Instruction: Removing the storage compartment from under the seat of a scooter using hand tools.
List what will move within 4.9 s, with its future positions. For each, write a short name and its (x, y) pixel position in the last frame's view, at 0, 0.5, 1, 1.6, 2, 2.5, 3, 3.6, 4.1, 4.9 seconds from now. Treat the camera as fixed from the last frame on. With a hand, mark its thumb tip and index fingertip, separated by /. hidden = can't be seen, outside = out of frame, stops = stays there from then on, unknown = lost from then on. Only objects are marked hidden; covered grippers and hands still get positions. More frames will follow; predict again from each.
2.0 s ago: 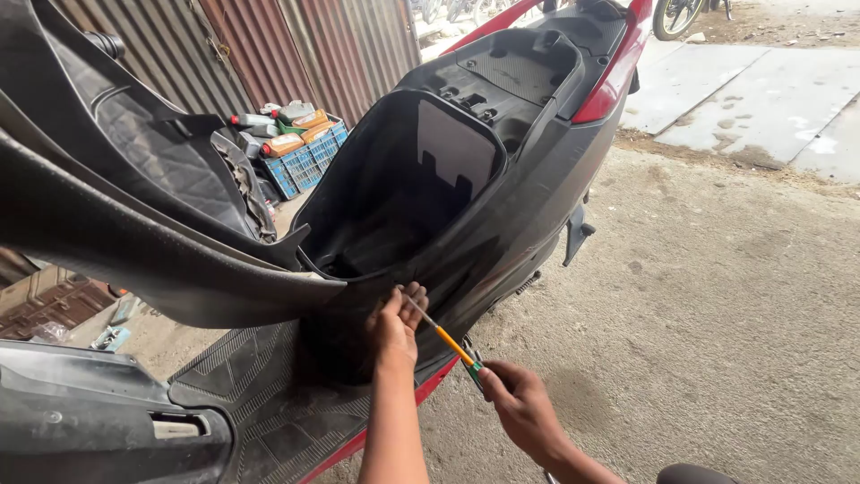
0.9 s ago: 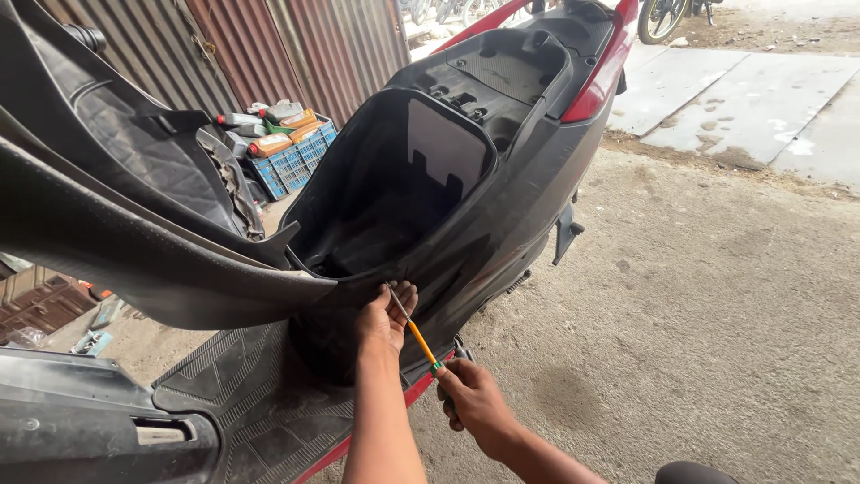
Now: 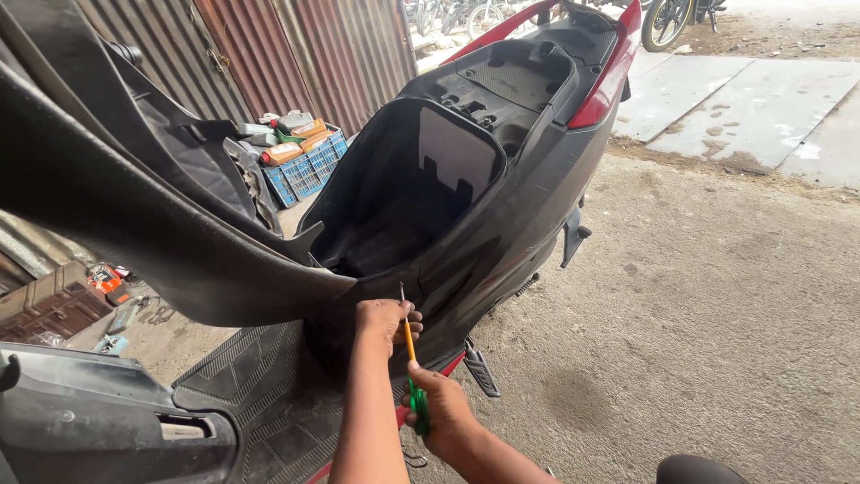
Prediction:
left hand: (407, 301)/(415, 307) (409, 307)/(416, 308) (410, 304)/(415, 310) (406, 304)/(411, 310) (413, 306)/(415, 310) (404, 302)/(414, 312) (403, 301)/(412, 309) (403, 312)/(414, 312) (406, 308)/(407, 313) (390, 382)/(418, 374)
right hand: (415, 359)/(414, 380) (413, 363)/(402, 383) (420, 363)/(414, 382) (428, 364)/(419, 388) (430, 369)/(420, 390) (427, 374)/(414, 398) (427, 375)/(418, 399) (433, 362)/(420, 390) (420, 367)/(406, 391) (410, 290)/(400, 254)

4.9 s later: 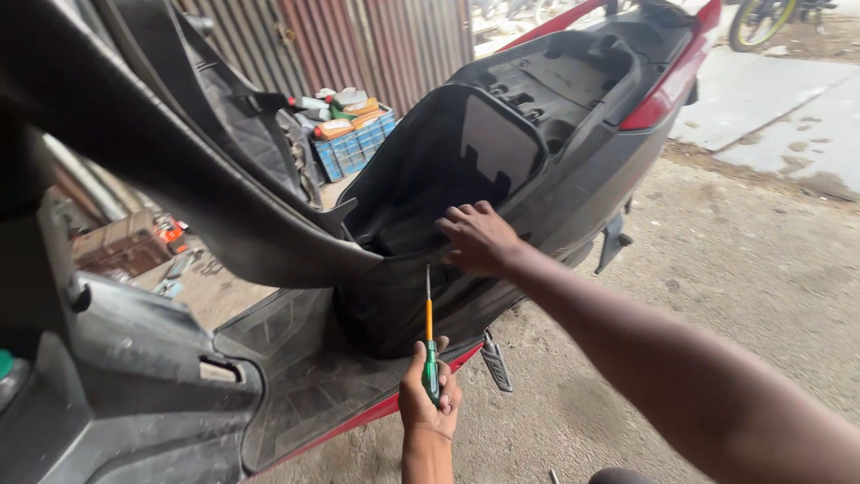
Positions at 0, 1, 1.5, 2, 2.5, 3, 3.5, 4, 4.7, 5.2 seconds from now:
screwdriver with green handle and orange shaft: (430, 332) (438, 326) (432, 323) (429, 319) (436, 321) (431, 318) stops
left hand: (414, 343)/(442, 340) (433, 343)/(421, 339) (426, 341)/(449, 340) (438, 335)/(419, 326) (430, 338)/(443, 352) (442, 336)/(433, 340) (438, 338)/(419, 320) (436, 336)/(451, 336) (441, 332)/(433, 324) (438, 340)/(419, 323)
right hand: (445, 260)/(440, 223) (425, 259)/(454, 240) (446, 254)/(449, 242) (416, 228)/(409, 203) (429, 262)/(423, 277) (427, 261)/(426, 274) (420, 263)/(436, 286) (430, 258)/(427, 272) (432, 255)/(428, 265) (424, 231)/(432, 221)

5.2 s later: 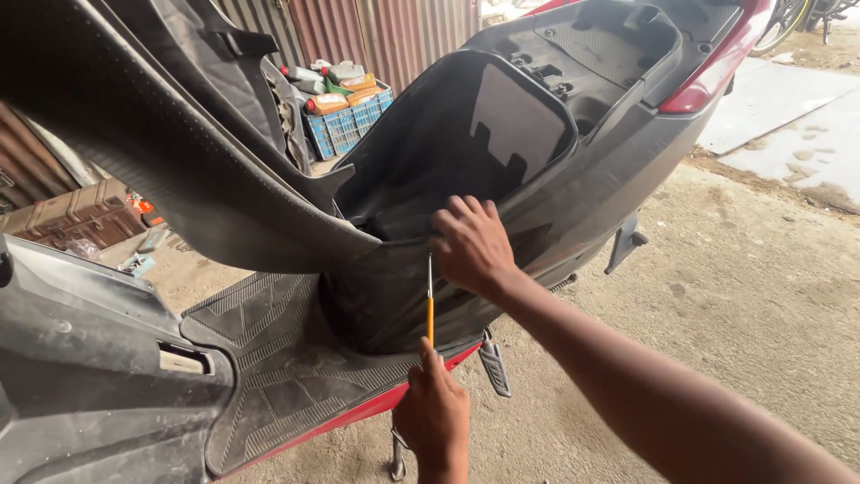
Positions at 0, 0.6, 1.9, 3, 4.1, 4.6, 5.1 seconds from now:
left hand: (438, 360)/(418, 339) (425, 360)/(418, 350) (415, 361)/(435, 356) (421, 350)/(406, 349) (427, 356)/(440, 348) (431, 357)/(440, 359) (406, 359)/(442, 346)
right hand: (431, 237)/(440, 226) (418, 265)/(441, 252) (460, 257)/(433, 241) (457, 256)/(435, 241) (455, 266)/(433, 245) (452, 264)/(412, 236) (456, 262)/(414, 232)

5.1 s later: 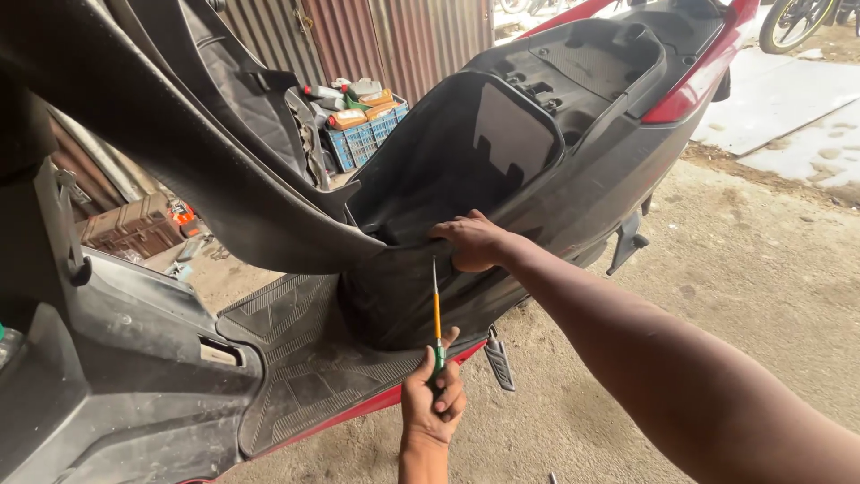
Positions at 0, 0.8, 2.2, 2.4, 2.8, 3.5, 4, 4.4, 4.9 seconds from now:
screwdriver with green handle and orange shaft: (438, 327) (439, 328) (437, 327) (437, 327) (438, 325) (427, 476) (432, 421) (465, 404) (494, 483)
left hand: (425, 343)/(456, 331) (421, 346)/(440, 340) (434, 337)/(449, 334) (432, 335)/(445, 328) (435, 328)/(451, 342) (424, 472)/(439, 481) (422, 417)/(446, 437) (454, 389)/(476, 432) (499, 477)/outside
right hand: (468, 258)/(430, 232) (468, 259)/(429, 235) (475, 258)/(430, 234) (472, 259)/(432, 234) (470, 263)/(433, 238) (474, 249)/(432, 229) (467, 261)/(428, 240) (468, 312)/(434, 266) outside

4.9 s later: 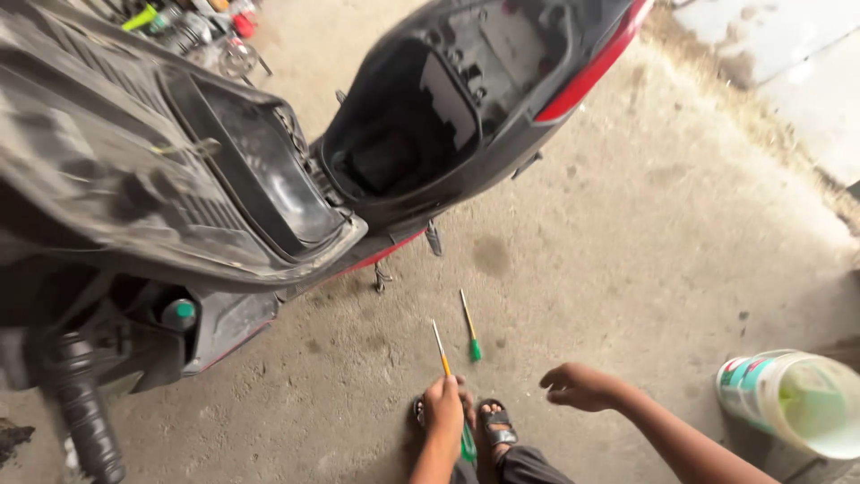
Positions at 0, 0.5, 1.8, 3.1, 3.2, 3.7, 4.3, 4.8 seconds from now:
screwdriver with green handle and orange shaft: (449, 378) (509, 199) (512, 4) outside outside outside outside outside
left hand: (451, 377)/(466, 382) (511, 193)/(517, 200) (524, 12)/(521, 11) outside outside outside outside outside
right hand: (551, 397)/(542, 385) (546, 193)/(533, 208) outside/(527, 5) outside outside outside outside outside

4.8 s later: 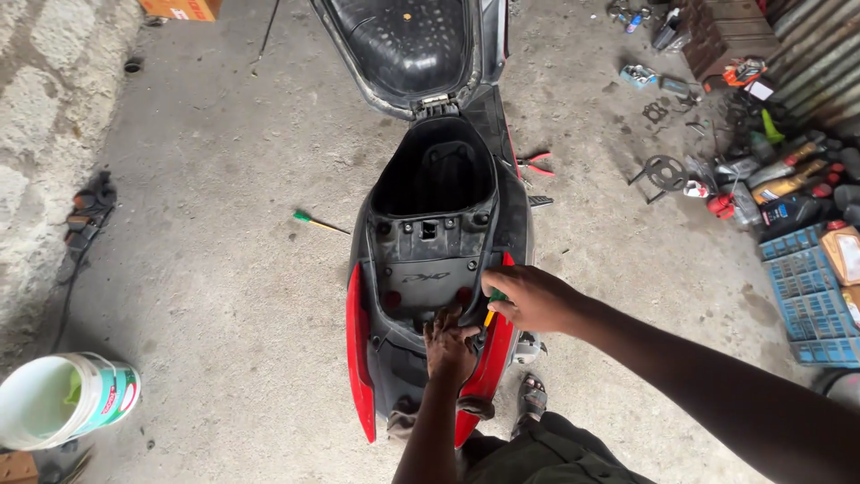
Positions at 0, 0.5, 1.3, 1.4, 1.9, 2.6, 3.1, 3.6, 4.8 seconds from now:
screwdriver with green handle and orange shaft: (490, 315) (485, 325) (484, 323) (487, 320) (492, 323) (501, 322) (506, 336) (501, 324) (461, 293)
left hand: (467, 339)/(480, 330) (466, 341)/(479, 330) (467, 345)/(483, 330) (468, 344)/(482, 328) (470, 347)/(487, 329) (477, 346)/(493, 326) (479, 349)/(492, 329) (466, 358)/(479, 333) (422, 392)/(428, 350)
right hand: (492, 307)/(493, 295) (475, 317)/(467, 297) (496, 317)/(471, 305) (502, 309)/(472, 291) (487, 307)/(482, 289) (496, 307)/(480, 288) (496, 319)/(483, 307) (497, 314)/(473, 290) (454, 269)/(465, 263)

